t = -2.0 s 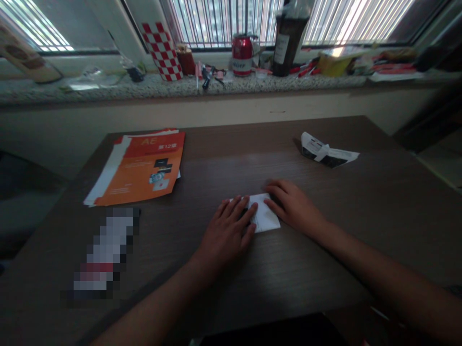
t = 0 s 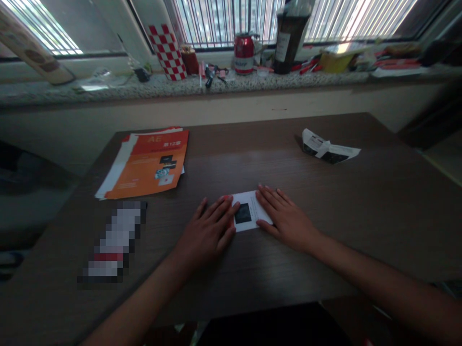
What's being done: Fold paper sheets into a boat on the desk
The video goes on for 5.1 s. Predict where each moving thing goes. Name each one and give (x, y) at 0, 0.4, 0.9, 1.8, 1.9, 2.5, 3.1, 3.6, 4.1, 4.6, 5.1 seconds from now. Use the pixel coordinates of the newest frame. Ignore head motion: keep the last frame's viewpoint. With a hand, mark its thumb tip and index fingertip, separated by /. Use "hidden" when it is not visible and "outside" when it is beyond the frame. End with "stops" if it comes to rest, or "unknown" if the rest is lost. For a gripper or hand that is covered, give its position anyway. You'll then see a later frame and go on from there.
left hand: (233, 228)/(241, 206) (237, 231)/(236, 209) (251, 239)/(263, 223) (254, 239)/(265, 224) (252, 234)/(264, 222) (238, 190)/(240, 182) (232, 197)/(231, 190) (232, 191)/(234, 191) stops
right hand: (259, 221)/(254, 192) (262, 222)/(252, 204) (269, 214)/(256, 204) (263, 182)/(264, 185) (263, 182)/(263, 185) (259, 191)/(260, 185) (258, 194)/(255, 186) (260, 190)/(260, 183) (261, 185)/(264, 191) (261, 186)/(263, 189) (262, 186)/(259, 186)

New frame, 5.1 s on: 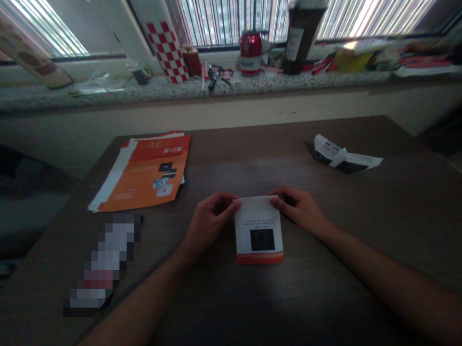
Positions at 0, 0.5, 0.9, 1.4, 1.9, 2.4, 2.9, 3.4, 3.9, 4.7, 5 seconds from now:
folded white paper sheet with orange stripe: (258, 229) (259, 228) (263, 235) (264, 242) (259, 235) (259, 237) (258, 237) (263, 236) (261, 232) (258, 225) (255, 219)
left hand: (239, 203)/(239, 203) (240, 203)/(239, 206) (244, 207)/(244, 208) (251, 214)/(251, 213) (244, 209)/(244, 209) (245, 208)/(243, 211) (245, 208)/(242, 211) (246, 208)/(244, 212) (243, 205)/(241, 209) (239, 201)/(238, 201) (235, 196)/(234, 197)
right hand: (270, 200)/(266, 198) (269, 198)/(269, 200) (268, 203)/(263, 199) (263, 211)/(260, 210) (269, 203)/(264, 203) (268, 204)/(265, 205) (267, 204)/(265, 207) (268, 203)/(267, 205) (268, 204)/(266, 208) (267, 204)/(267, 209) (267, 206)/(265, 213)

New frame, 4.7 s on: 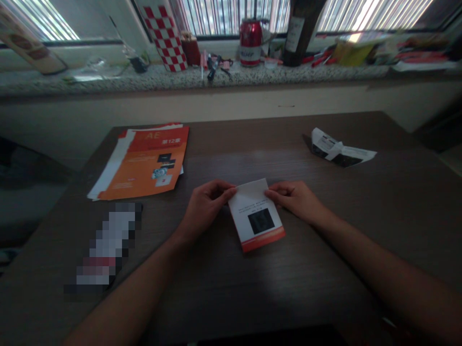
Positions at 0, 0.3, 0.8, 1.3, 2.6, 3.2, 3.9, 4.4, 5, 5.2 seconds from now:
folded white paper sheet with orange stripe: (255, 214) (251, 208) (250, 203) (246, 203) (239, 214) (239, 214) (239, 214) (239, 214) (256, 195) (260, 197)
left hand: (236, 191)/(236, 192) (232, 187)/(232, 187) (230, 184)/(228, 186) (226, 186)/(226, 187) (240, 206)/(242, 191) (240, 206)/(242, 190) (240, 206)/(242, 190) (240, 205)/(241, 188) (239, 205)/(237, 193) (241, 220)/(249, 200)
right hand: (264, 194)/(264, 200) (263, 196)/(261, 203) (262, 200)/(261, 208) (264, 201)/(263, 199) (257, 196)/(251, 194) (255, 188)/(257, 187) (260, 224)/(262, 222) (262, 236)/(261, 228) (271, 220)/(260, 199) (277, 217)/(264, 201)

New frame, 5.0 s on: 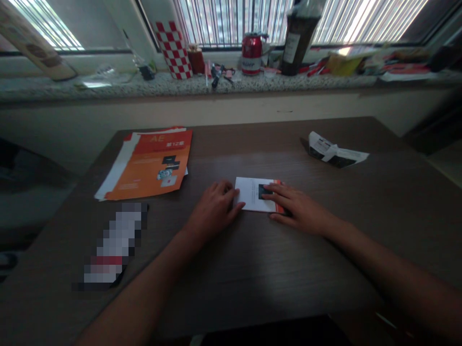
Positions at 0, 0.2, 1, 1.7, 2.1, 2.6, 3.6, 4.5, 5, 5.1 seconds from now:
folded white paper sheet with orange stripe: (258, 194) (262, 196) (258, 196) (250, 187) (250, 191) (249, 191) (250, 191) (254, 195) stops
left hand: (242, 204)/(240, 193) (244, 218)/(251, 199) (242, 201)/(242, 200) (218, 180)/(216, 186) (216, 188)/(218, 182) (235, 207)/(243, 194) (247, 213)/(254, 198) (258, 225)/(265, 214) (258, 224)/(268, 208) (259, 227)/(269, 211)
right hand: (273, 218)/(262, 198) (278, 215)/(266, 200) (288, 197)/(287, 202) (278, 216)/(265, 205) (279, 216)/(272, 206) (278, 220)/(271, 206) (284, 211)/(279, 209) (268, 187)/(268, 187) (263, 187)/(264, 183) (263, 187)/(264, 183)

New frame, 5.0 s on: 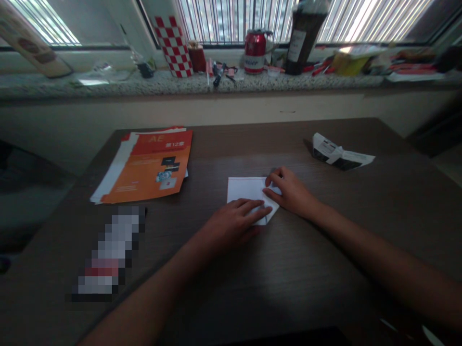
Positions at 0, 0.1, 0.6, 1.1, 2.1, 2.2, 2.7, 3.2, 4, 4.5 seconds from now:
left hand: (261, 229)/(271, 212) (261, 232)/(272, 215) (260, 234)/(271, 215) (258, 236)/(270, 217) (255, 237)/(269, 220) (253, 233)/(267, 212) (237, 195)/(239, 182) (238, 199)/(241, 187) (254, 236)/(268, 221) (255, 240)/(268, 222)
right hand: (265, 190)/(266, 186) (265, 190)/(266, 186) (276, 214)/(265, 203) (277, 223)/(265, 205) (278, 221)/(264, 207) stops

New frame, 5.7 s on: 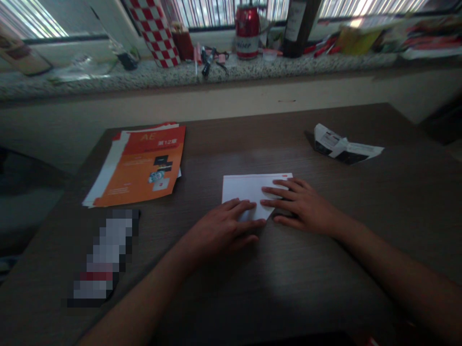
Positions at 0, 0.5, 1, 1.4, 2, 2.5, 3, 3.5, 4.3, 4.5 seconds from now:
left hand: (254, 239)/(266, 224) (253, 240)/(265, 224) (253, 241)/(266, 223) (254, 241)/(267, 224) (230, 198)/(226, 183) (225, 190)/(226, 181) (241, 203)/(245, 193) (239, 211)/(244, 205) (253, 239)/(268, 227) (254, 239)/(268, 227)

